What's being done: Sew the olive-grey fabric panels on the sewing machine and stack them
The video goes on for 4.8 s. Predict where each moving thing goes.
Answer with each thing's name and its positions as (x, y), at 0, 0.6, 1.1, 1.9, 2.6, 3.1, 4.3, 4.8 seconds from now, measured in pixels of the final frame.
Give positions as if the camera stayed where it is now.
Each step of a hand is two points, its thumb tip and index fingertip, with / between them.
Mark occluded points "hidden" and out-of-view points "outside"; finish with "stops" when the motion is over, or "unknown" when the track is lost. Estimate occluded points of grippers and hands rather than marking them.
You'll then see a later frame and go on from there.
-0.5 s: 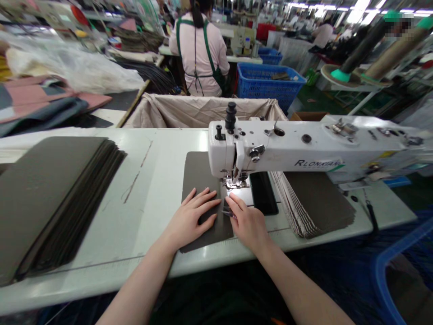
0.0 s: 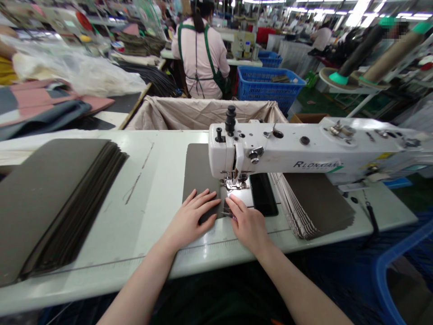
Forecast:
olive-grey fabric panel: (203, 181) (201, 166) (201, 161) (201, 159) (165, 245) (182, 253) (187, 248) (178, 321)
metal thread snips: (229, 215) (227, 213) (227, 213) (228, 213) (268, 272) (266, 269) (250, 269) (284, 249)
left hand: (214, 216)/(222, 202) (214, 213)/(220, 198) (215, 211)/(219, 193) (212, 203)/(208, 184) (175, 263)/(196, 242) (245, 267)/(251, 256) (125, 306)/(145, 281) outside/(80, 288)
right hand: (234, 216)/(227, 199) (235, 217)/(227, 199) (235, 217)/(227, 200) (233, 218)/(228, 202) (261, 271)/(258, 274) (268, 278)/(269, 279) (249, 269)/(239, 252) (267, 258)/(263, 249)

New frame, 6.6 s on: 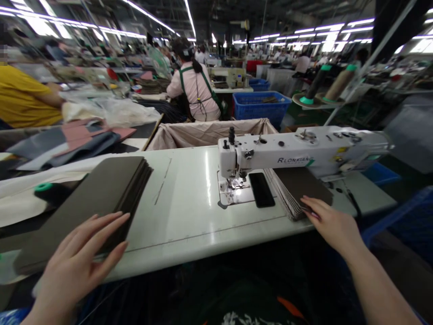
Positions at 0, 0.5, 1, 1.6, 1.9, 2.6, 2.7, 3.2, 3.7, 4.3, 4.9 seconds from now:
olive-grey fabric panel: (303, 186) (305, 189) (218, 253) (215, 230) (219, 230) (222, 226) (221, 225) (221, 225) (220, 225) (219, 215) (217, 199)
metal thread snips: (311, 213) (332, 234) (243, 222) (232, 203) stops
left hand: (126, 241)/(125, 219) (252, 214)/(264, 212) (211, 219)/(198, 200) (224, 220)/(227, 200) (229, 211)/(231, 194) (229, 210)/(231, 193) (230, 210)/(231, 192) (229, 210)/(231, 193) (226, 206)/(230, 195) (223, 204)/(229, 196) (223, 204)/(228, 197)
right hand: (307, 211)/(303, 198) (326, 230)/(315, 220) (243, 227)/(237, 222) (236, 204)/(231, 192) stops

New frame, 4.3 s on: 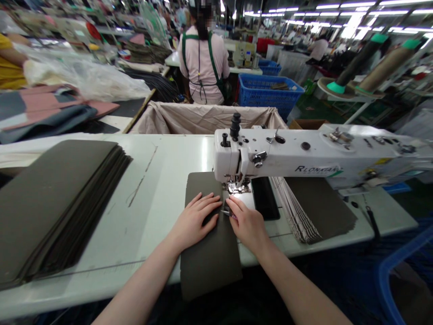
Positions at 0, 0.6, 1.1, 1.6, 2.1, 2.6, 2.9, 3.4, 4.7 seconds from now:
olive-grey fabric panel: (210, 227) (209, 205) (206, 186) (204, 173) (204, 165) (204, 165) (205, 166) (178, 197) (219, 270)
metal thread snips: (227, 212) (227, 212) (227, 213) (228, 213) (228, 213) (228, 212) (228, 213) (230, 213) (273, 274)
left hand: (216, 216)/(224, 205) (215, 215)/(223, 205) (215, 214)/(221, 205) (214, 212)/(221, 202) (217, 210)/(220, 193) (216, 210)/(218, 191) (216, 210)/(216, 189) (191, 213)/(189, 196) (188, 290)/(231, 268)
right hand: (233, 214)/(227, 199) (232, 214)/(226, 200) (232, 214)/(226, 200) (233, 215)/(226, 199) (233, 215)/(227, 199) (233, 215)/(227, 200) (233, 215)/(227, 201) (235, 217)/(228, 204) (274, 283)/(276, 285)

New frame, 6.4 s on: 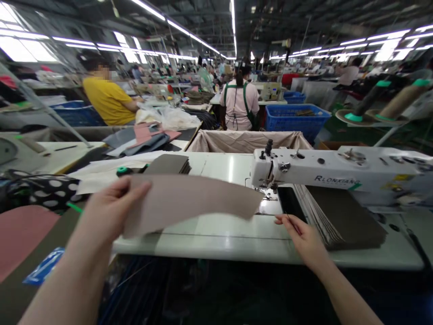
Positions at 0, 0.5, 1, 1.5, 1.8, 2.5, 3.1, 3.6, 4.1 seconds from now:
olive-grey fabric panel: (193, 199) (152, 184) (158, 183) stops
olive-grey fabric panel: (348, 214) (348, 214) (345, 210) (295, 259) (243, 252) (246, 234) stops
metal thread snips: (295, 226) (301, 285) (363, 250) (301, 245) (271, 243) (259, 212) stops
left hand: (151, 186)/(148, 185) (146, 209)/(153, 200) (201, 228)/(209, 214) (285, 230)/(288, 222) (239, 220)/(232, 201) (251, 220)/(254, 202) (250, 219)/(254, 201) unknown
right hand: (285, 222)/(278, 221) (306, 285)/(295, 261) (360, 243)/(353, 223) outside/(286, 324) (267, 248)/(260, 239) (262, 213)/(258, 200) stops

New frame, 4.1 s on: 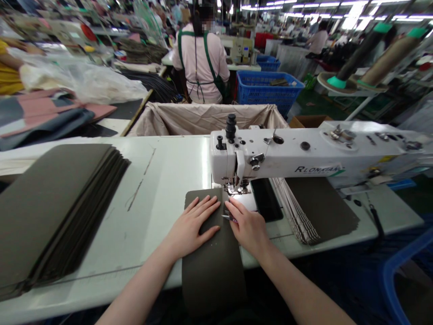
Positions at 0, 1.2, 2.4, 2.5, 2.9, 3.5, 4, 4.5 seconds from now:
olive-grey fabric panel: (212, 246) (208, 217) (203, 175) (203, 173) (202, 167) (202, 167) (201, 166) (195, 190)
left hand: (218, 227)/(222, 204) (215, 224)/(221, 206) (215, 224)/(220, 205) (215, 223)/(220, 205) (216, 222)/(220, 202) (216, 222)/(220, 201) (215, 221)/(217, 198) (198, 205)/(194, 190)

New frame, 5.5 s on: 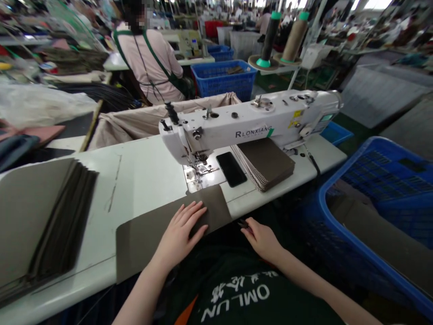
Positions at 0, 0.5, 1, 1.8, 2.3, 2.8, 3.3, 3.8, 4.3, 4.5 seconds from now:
olive-grey fabric panel: (173, 229) (176, 225) (177, 225) (177, 227) (141, 285) (141, 285) outside outside stops
olive-grey fabric panel: (268, 159) (268, 159) (268, 159) (268, 159) (268, 159) (268, 159) (268, 159) (268, 160) (253, 188) (227, 221)
metal thread snips: (244, 225) (236, 223) (249, 217) (255, 212) (237, 201) (227, 194) (230, 226) (275, 189) (271, 253) hidden
left hand: (203, 227)/(206, 209) (180, 246)/(180, 222) (146, 268)/(149, 241) (141, 268)/(149, 244) (72, 282)/(79, 271) (40, 280)/(62, 272) outside unknown
right hand: (245, 230)/(246, 230) (237, 227)/(238, 230) (248, 222)/(256, 225) (244, 219)/(246, 210) (223, 204)/(223, 205) (216, 203)/(218, 205) (236, 227)/(223, 212) (271, 187)/(269, 168) (268, 236)/(250, 225) (225, 300)/(211, 299)

